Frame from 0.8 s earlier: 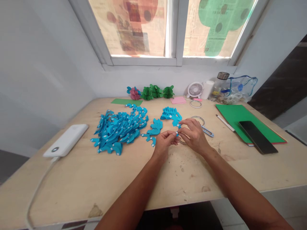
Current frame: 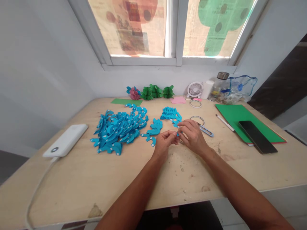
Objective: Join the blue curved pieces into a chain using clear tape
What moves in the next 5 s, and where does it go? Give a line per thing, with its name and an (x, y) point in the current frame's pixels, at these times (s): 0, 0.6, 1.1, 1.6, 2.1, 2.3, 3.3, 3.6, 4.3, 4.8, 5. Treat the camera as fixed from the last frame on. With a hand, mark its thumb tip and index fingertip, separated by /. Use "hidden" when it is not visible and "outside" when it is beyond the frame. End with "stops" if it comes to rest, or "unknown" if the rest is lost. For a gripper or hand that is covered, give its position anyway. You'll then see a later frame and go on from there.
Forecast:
right hand: (180, 133)/(178, 135) (181, 133)/(180, 133) (180, 133)/(180, 135) (181, 133)/(180, 135) (180, 133)/(180, 135) (180, 133)/(180, 135) (180, 133)/(180, 135) (180, 133)/(180, 135) (180, 132)/(179, 135) (182, 129)/(181, 128) (181, 129)/(180, 132)

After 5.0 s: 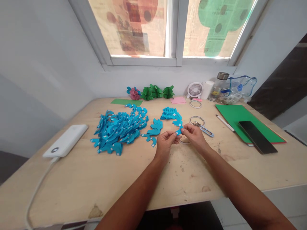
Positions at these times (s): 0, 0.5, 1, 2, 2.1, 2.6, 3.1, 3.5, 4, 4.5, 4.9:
joined blue curved pieces: (179, 131) (179, 131) (176, 130) (172, 134) (172, 134) (177, 137) stops
left hand: (178, 133)/(178, 134) (179, 133)/(177, 136) (175, 132)/(171, 125) (173, 133)/(170, 130) (173, 132)/(170, 129) (177, 135)/(175, 133) stops
right hand: (181, 129)/(181, 132) (180, 131)/(180, 134) (179, 133)/(182, 136) (178, 133)/(178, 138) (178, 133)/(178, 138) (199, 123)/(198, 122) (197, 125)/(196, 123) (198, 124)/(196, 123) (196, 124)/(195, 123) (197, 123)/(196, 123) (198, 122)/(197, 123)

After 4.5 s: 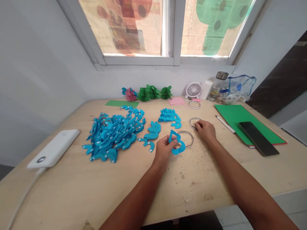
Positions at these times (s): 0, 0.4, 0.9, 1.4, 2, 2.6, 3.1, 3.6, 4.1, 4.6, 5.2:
joined blue curved pieces: (177, 142) (177, 142) (177, 143) (176, 148) (173, 149) stops
left hand: (178, 140)/(176, 138) (178, 140)/(176, 138) (179, 141)/(177, 137) (181, 144)/(181, 142) (179, 145)/(179, 145) (178, 141)/(177, 145) (178, 142)/(175, 145) (177, 142)/(176, 144) (178, 143)/(176, 145) stops
right hand: (197, 125)/(195, 125) (198, 124)/(197, 125) (192, 124)/(190, 124) (182, 134)/(179, 134) (179, 138)/(178, 139) (179, 139)/(178, 140) (179, 139)/(178, 139) (180, 141)/(178, 142) (180, 141)/(180, 140) (181, 142)/(181, 142) (181, 141)/(181, 142)

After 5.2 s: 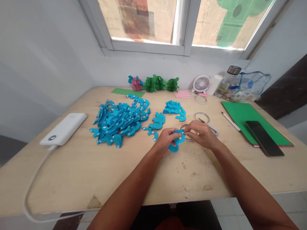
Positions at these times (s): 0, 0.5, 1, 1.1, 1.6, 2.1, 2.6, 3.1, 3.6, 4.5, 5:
joined blue curved pieces: (177, 140) (177, 139) (178, 138) (179, 138) (183, 138) (179, 136) (176, 138) (178, 137) (183, 139) (189, 142) (189, 142)
small blue-handled snips: (214, 132) (214, 132) (214, 132) (214, 132) (208, 126) (205, 124) (206, 122) (198, 122) (197, 125) (197, 121) (195, 122)
thin roll of clear tape: (189, 134) (189, 134) (189, 134) (189, 134) (189, 134) (189, 134) (189, 134) (189, 134) (189, 134) (188, 129) (178, 124)
left hand: (183, 135)/(182, 138) (183, 134)/(181, 138) (182, 132)/(181, 136) (183, 132)/(181, 136) (185, 134)/(181, 140) (182, 130)/(179, 135) (181, 132)/(181, 132) (180, 134)/(182, 131) (182, 138)/(185, 140) (188, 138)/(191, 139) (181, 129)/(182, 129)
right hand: (186, 133)/(186, 134) (185, 133)/(186, 133) (187, 128)/(186, 129) (186, 129)/(185, 132) (190, 127)/(189, 129) (205, 127)/(206, 125) (202, 119)/(200, 119) (194, 123)/(195, 126) (197, 128)/(195, 128) (192, 122)/(193, 124) (193, 121)/(190, 126)

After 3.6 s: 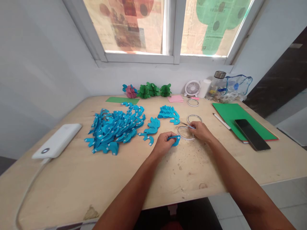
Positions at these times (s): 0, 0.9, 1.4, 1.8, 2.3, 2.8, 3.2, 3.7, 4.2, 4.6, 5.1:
small blue-handled snips: (189, 126) (187, 122) (184, 123) (179, 126) stops
thin roll of clear tape: (186, 132) (181, 130) (171, 127) (168, 126) (169, 126) (167, 126) (166, 129) (166, 130) stops
left hand: (176, 140)/(178, 142) (181, 140)/(184, 140) (174, 131)/(175, 131) (173, 130)/(173, 133) (173, 130)/(173, 134) (171, 130)/(170, 125) stops
right hand: (190, 130)/(189, 130) (185, 124)/(186, 126) (184, 123)/(182, 128) (180, 128)/(181, 131) stops

